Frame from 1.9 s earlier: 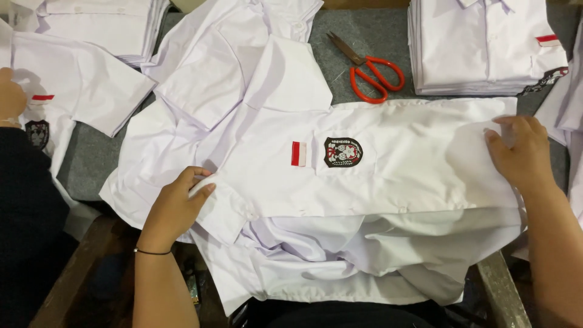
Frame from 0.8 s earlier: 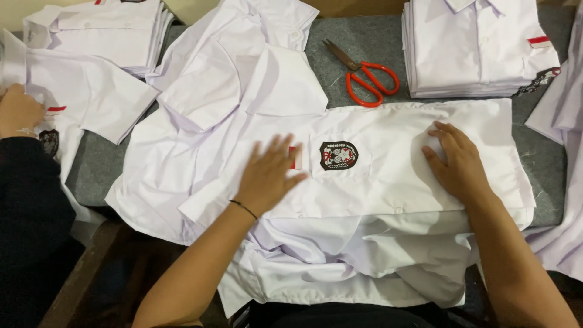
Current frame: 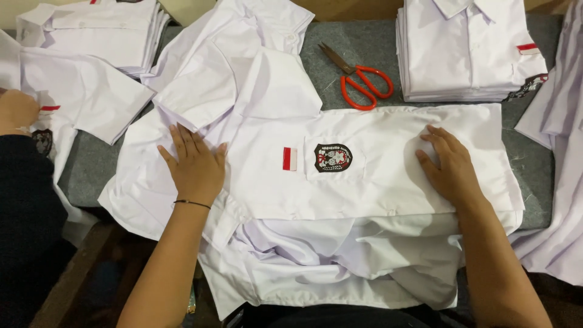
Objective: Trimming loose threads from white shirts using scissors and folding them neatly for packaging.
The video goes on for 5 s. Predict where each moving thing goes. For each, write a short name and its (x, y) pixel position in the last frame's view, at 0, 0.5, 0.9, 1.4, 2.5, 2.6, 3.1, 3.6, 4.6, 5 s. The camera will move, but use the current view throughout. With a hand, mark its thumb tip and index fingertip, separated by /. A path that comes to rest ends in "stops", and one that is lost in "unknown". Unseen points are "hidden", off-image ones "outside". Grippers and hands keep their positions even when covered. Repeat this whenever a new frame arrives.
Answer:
left hand: (222, 145)/(191, 132) (258, 139)/(240, 111) (335, 174)/(324, 133) (247, 125)/(228, 98) (361, 249)/(374, 242) (359, 234)/(372, 225) (383, 231)/(390, 216) (384, 232)/(395, 215) (379, 229)/(399, 216) (390, 239)/(391, 209)
right hand: (421, 154)/(424, 136) (422, 154)/(425, 136) (421, 152)/(425, 136) (422, 151)/(426, 136) (423, 197)/(415, 174) (421, 201)/(414, 178) (394, 216)/(397, 212) (405, 204)/(403, 205) (411, 201)/(411, 204) (458, 182)/(458, 196)

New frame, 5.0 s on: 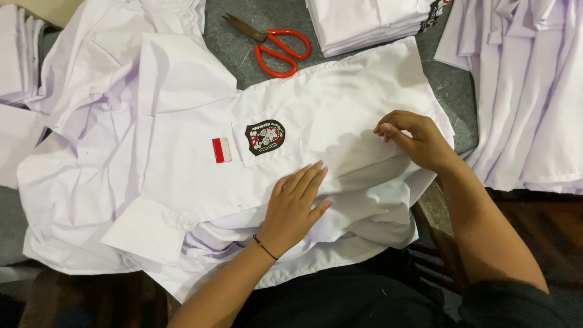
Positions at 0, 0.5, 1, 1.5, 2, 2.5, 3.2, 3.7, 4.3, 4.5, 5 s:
left hand: (330, 201)/(326, 171) (383, 207)/(390, 192) (344, 208)/(347, 175) (325, 120)/(318, 90) (321, 119)/(304, 95) (195, 131)/(179, 102) (122, 102)/(120, 104) (150, 119)/(123, 79) (162, 237)/(180, 202) (138, 248)/(166, 216) (217, 171)/(214, 150)
right hand: (381, 127)/(385, 141) (408, 112)/(410, 132) (407, 111)/(408, 109) (321, 112)/(318, 86) (391, 71)/(396, 49) (421, 71)/(423, 60) (424, 38)/(429, 38) (423, 48)/(438, 28) (374, 161)/(365, 133) (379, 159)/(364, 138) (337, 161)/(328, 143)

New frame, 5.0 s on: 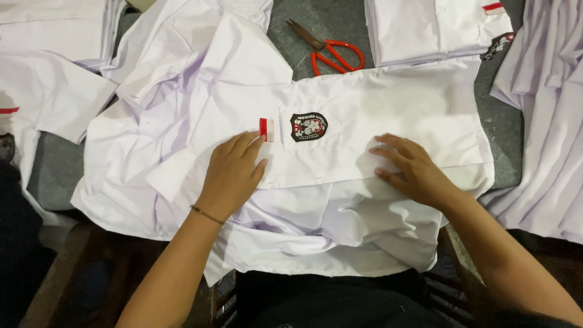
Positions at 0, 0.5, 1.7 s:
left hand: (263, 159)/(263, 140) (263, 149)/(264, 141) (226, 110)/(230, 113)

